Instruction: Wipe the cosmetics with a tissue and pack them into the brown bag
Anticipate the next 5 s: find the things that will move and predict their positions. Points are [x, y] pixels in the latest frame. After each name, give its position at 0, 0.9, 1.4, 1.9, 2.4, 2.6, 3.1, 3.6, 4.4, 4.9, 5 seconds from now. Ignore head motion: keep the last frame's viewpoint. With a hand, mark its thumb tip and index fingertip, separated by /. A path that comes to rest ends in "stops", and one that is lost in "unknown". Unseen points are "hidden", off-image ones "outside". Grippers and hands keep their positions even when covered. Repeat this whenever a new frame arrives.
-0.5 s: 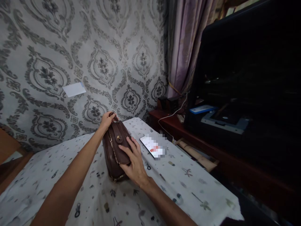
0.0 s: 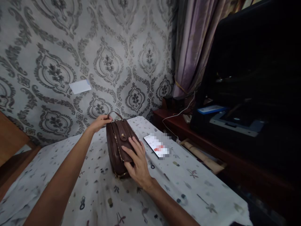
left hand: [114, 120]/[112, 121] [111, 115]/[112, 116] [119, 110]/[118, 111] [121, 115]/[122, 115] [119, 114]/[116, 118] [118, 117]/[114, 119] [118, 114]/[115, 118] [117, 121]/[112, 121] [113, 120]/[110, 123] [122, 116]/[119, 118] [122, 114]/[120, 118]

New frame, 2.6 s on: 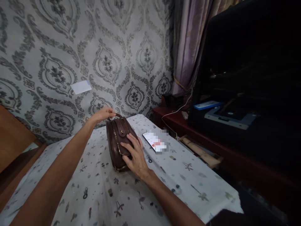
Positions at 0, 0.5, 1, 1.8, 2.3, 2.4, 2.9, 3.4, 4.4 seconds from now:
left hand: [116, 114]/[113, 117] [117, 112]/[114, 116] [116, 118]/[112, 119] [112, 118]/[110, 121] [120, 114]/[118, 116] [121, 112]/[119, 115] [121, 113]/[119, 116] [123, 117]/[120, 119] [112, 120]/[111, 121]
right hand: [126, 154]/[120, 144] [126, 154]/[120, 144] [126, 154]/[120, 144] [127, 154]/[120, 144] [127, 154]/[121, 144] [127, 154]/[121, 144] [125, 154]/[121, 142] [125, 153]/[123, 138] [126, 152]/[120, 142]

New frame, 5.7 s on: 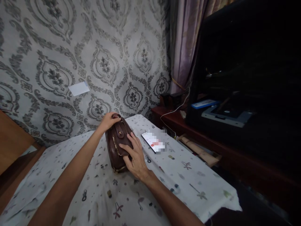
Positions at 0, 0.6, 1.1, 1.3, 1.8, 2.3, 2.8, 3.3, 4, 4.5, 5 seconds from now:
left hand: [120, 119]/[118, 118] [123, 119]/[120, 122] [123, 120]/[120, 123] [118, 122]/[115, 123] [111, 124]/[110, 126] [112, 126]/[110, 128] [123, 120]/[122, 121] [125, 122]/[121, 125] [113, 129]/[112, 129] [113, 129]/[113, 130] [121, 130]/[121, 126]

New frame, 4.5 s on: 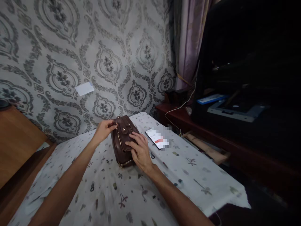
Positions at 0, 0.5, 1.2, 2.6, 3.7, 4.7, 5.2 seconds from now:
left hand: [117, 126]/[118, 127] [125, 126]/[125, 122] [129, 122]/[127, 125] [119, 133]/[116, 137] [129, 126]/[127, 128] [131, 130]/[129, 132] [134, 136]/[133, 138]
right hand: [135, 149]/[125, 144] [133, 148]/[124, 142] [131, 149]/[124, 143] [131, 149]/[124, 144] [139, 138]/[137, 131] [134, 140]/[136, 130] [131, 142]/[138, 129]

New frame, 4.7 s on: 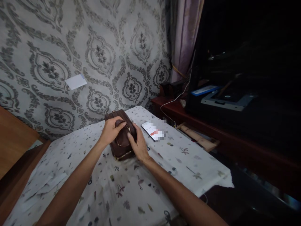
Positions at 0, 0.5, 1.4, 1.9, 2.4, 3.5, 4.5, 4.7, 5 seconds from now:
left hand: [126, 123]/[125, 125] [130, 129]/[129, 131] [111, 129]/[113, 129] [113, 132]/[115, 136] [116, 141]/[118, 145] [127, 130]/[129, 132] [128, 143]/[131, 141] [119, 146]/[121, 141] [115, 142]/[116, 142]
right hand: [130, 133]/[132, 123] [127, 135]/[134, 122] [122, 139]/[133, 122] [124, 138]/[133, 123] [124, 137]/[133, 123] [127, 137]/[134, 123] [129, 140]/[128, 134] [132, 139]/[127, 138] [128, 133]/[125, 135]

